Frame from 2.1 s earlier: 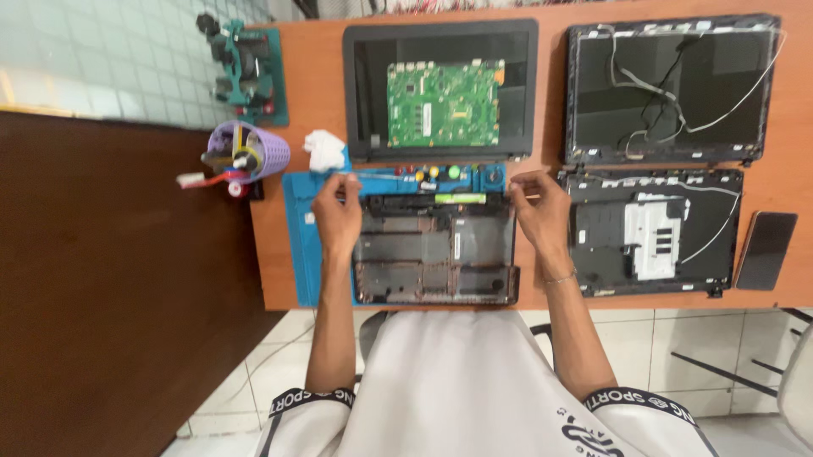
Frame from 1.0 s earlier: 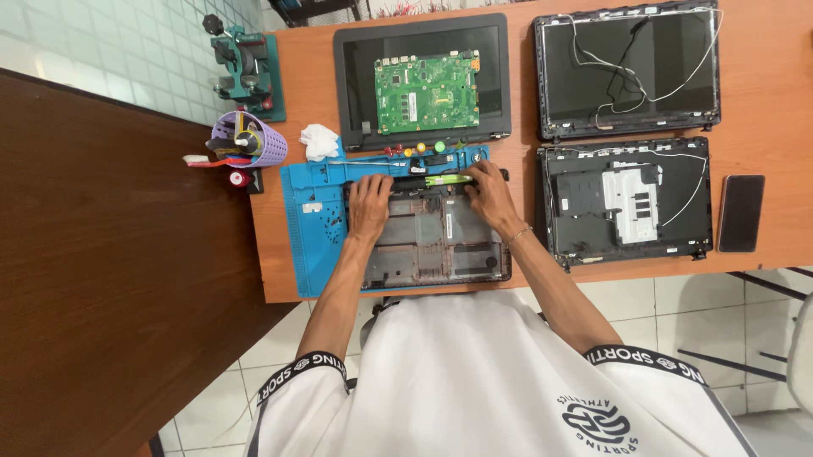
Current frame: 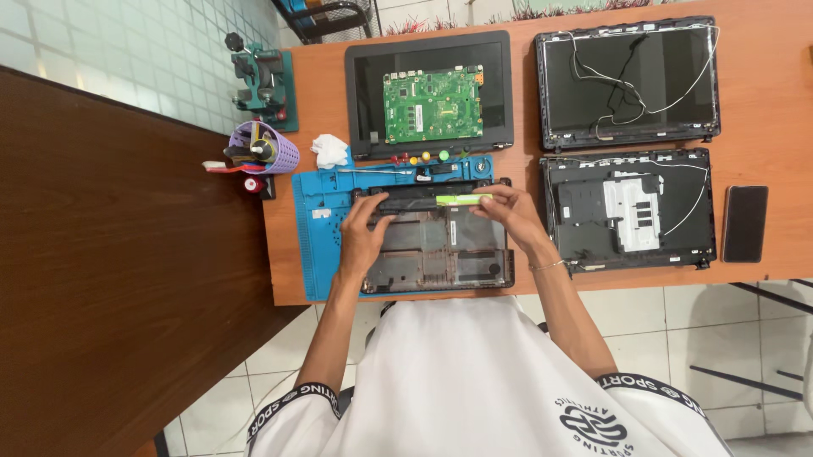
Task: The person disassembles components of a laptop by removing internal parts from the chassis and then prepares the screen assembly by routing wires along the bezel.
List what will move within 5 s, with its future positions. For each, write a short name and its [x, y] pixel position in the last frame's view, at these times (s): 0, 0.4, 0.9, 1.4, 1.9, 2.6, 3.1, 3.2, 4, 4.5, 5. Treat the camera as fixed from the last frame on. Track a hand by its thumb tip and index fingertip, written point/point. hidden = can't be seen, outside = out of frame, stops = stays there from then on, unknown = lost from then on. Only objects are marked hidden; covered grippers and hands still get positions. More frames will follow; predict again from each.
black laptop battery with green label: [433, 202] [437, 160] [425, 80] [427, 68] [426, 74] stops
ASUS laptop screen with black bezel: [429, 96] [429, 96] [429, 96] [429, 96] [429, 96] [429, 96] [434, 88] [433, 87] [428, 78] [430, 76] [430, 83]
left hand: [392, 218]/[385, 194] [388, 182]/[383, 157] [380, 92]/[375, 74] [386, 79]/[381, 67] [378, 76]/[373, 70] [378, 80]/[377, 76] [351, 79]/[345, 72] [351, 80]/[348, 77] [354, 82]/[349, 74] [350, 84]/[344, 76] [346, 182]/[340, 170]
right hand: [482, 199]/[476, 193] [490, 153]/[489, 140] [479, 72]/[477, 69] [473, 56]/[476, 49] [477, 67]/[483, 56] [479, 73]/[480, 62] [526, 62]/[512, 67] [525, 60]/[515, 67] [514, 58]/[512, 61] [512, 69]/[518, 65] [502, 187]/[523, 164]

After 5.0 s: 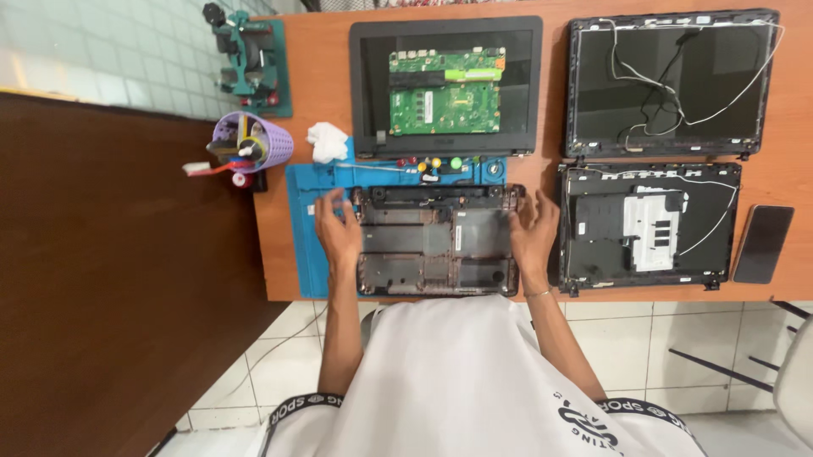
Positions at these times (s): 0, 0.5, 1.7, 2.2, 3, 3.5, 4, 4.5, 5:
black and copper laptop bottom chassis: [437, 241] [438, 245] [431, 251] [426, 241] [441, 41] [438, 74] stops
left hand: [347, 203]/[340, 191] [359, 244]/[352, 233] [345, 247]/[343, 246] [313, 238]/[309, 215] [318, 56]/[318, 34] [340, 74]/[342, 58] [343, 75]/[343, 63] [343, 76]/[342, 68] [341, 82]/[344, 77]
right hand: [513, 213]/[538, 190] [509, 237]/[518, 231] [499, 246]/[507, 228] [524, 238]/[526, 216] [546, 50]/[565, 16] [519, 77]/[536, 52] [516, 83]/[531, 62] [516, 82]/[533, 60] [522, 83]/[532, 60]

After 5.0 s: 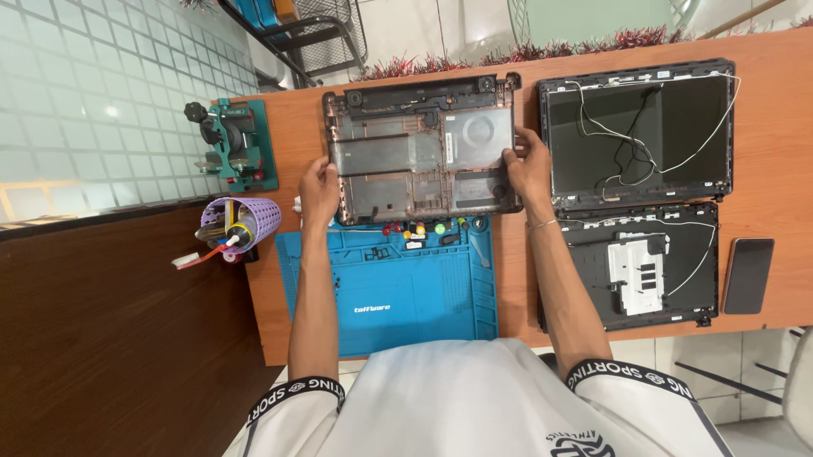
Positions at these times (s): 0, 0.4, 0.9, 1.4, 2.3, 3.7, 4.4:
black and silver shield plate: [622, 277] [622, 277] [622, 277] [622, 277] [622, 277] [620, 271] [569, 266]
left hand: [332, 166]/[335, 159] [325, 168]/[327, 163] [324, 220]/[328, 227] [489, 296]/[488, 293] [568, 265]/[556, 257] [605, 276]/[591, 262] [532, 262]/[525, 256]
right hand: [507, 152]/[514, 129] [512, 155]/[522, 133] [546, 206]/[544, 211] [649, 302]/[648, 298] [742, 273]/[750, 264] [686, 267]/[698, 252] [678, 278]/[699, 242]

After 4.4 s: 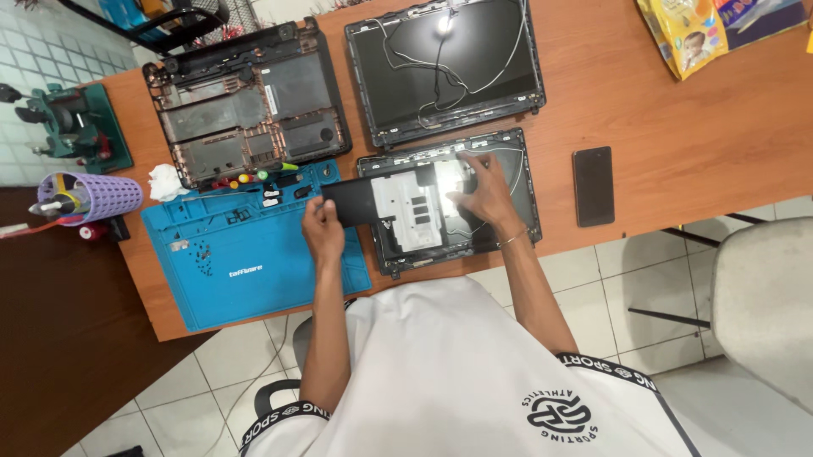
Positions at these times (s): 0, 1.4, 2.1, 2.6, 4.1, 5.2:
black and silver shield plate: [386, 207] [346, 217] [386, 149] [393, 92] [402, 87] [402, 87]
small silver metal sheet: [452, 185] [436, 188] [491, 103] [474, 75] [487, 70] [487, 70]
small perforated metal bracket: hidden hidden [385, 205] [385, 205] [395, 204] [427, 97]
left hand: [330, 203]/[328, 200] [290, 220]/[292, 216] [326, 140]/[326, 134] [333, 68]/[334, 72] [369, 218]/[367, 206] [401, 98]/[400, 89]
right hand: [454, 193]/[462, 157] [448, 223]/[433, 156] [496, 143]/[490, 64] [488, 96]/[472, 25] [424, 199]/[405, 172] [457, 90]/[453, 82]

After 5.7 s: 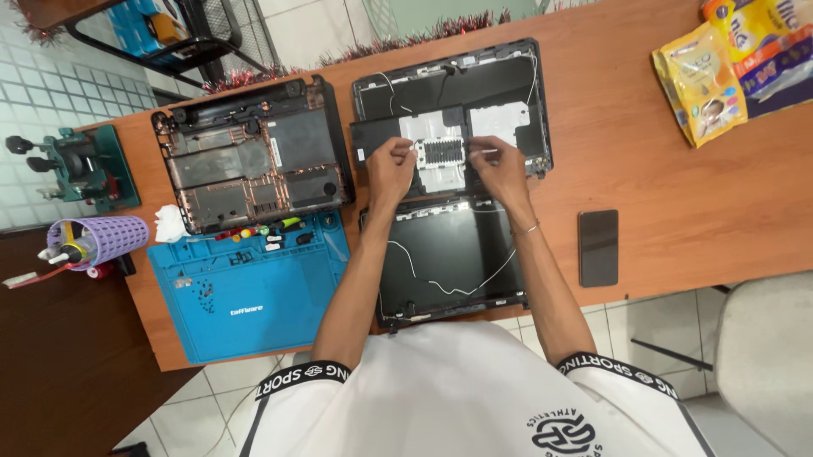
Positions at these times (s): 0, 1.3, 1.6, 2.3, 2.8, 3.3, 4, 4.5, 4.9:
laptop screen assembly with white wires: [446, 261] [452, 267] [455, 266] [443, 266] [412, 279] [344, 310] [270, 327] [266, 321] [263, 320]
left hand: [413, 151]/[410, 143] [374, 274]/[365, 264] [374, 277]/[368, 271] [354, 272]/[357, 277] [333, 287]/[329, 280] [265, 331]/[257, 320] [192, 339]/[190, 332] [191, 334]/[189, 324] [191, 331]/[187, 322]
right hand: [474, 154]/[470, 141] [532, 253]/[541, 241] [538, 255]/[543, 245] [531, 253]/[528, 248] [487, 263]/[495, 249] [418, 290]/[422, 265] [343, 315]/[345, 300] [336, 315]/[344, 293] [334, 316]/[341, 295]

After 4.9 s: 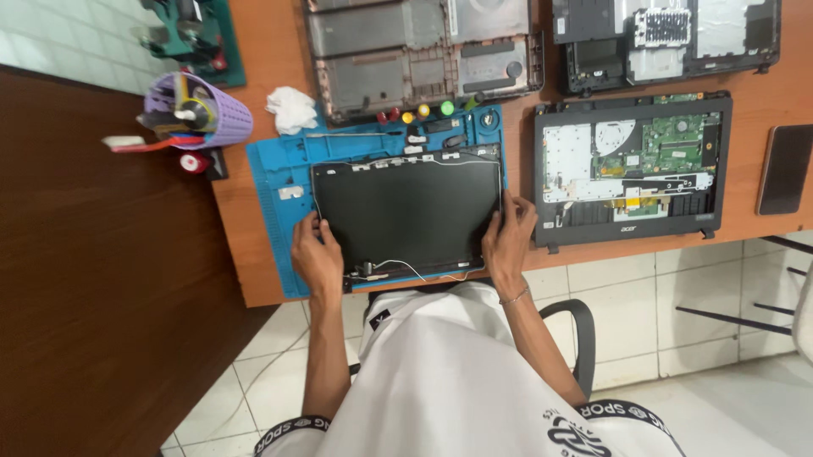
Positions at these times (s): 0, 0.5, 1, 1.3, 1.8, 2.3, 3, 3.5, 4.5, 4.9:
left hand: [325, 222]/[317, 213] [327, 217]/[318, 212] [423, 199]/[425, 187] [444, 186]/[453, 171] [448, 186]/[459, 163] [446, 185]/[460, 159] [448, 183]/[464, 159] [448, 183]/[468, 160] [459, 185]/[473, 159] [460, 184]/[479, 158]
right hand: [497, 214]/[508, 191] [483, 173]/[493, 151] [487, 172]/[492, 168] [487, 168]/[492, 168] [487, 164]/[492, 164] [485, 161]/[489, 162] [485, 167]/[484, 166] [484, 159]/[488, 158] [494, 164]/[500, 159] [496, 164]/[501, 160]

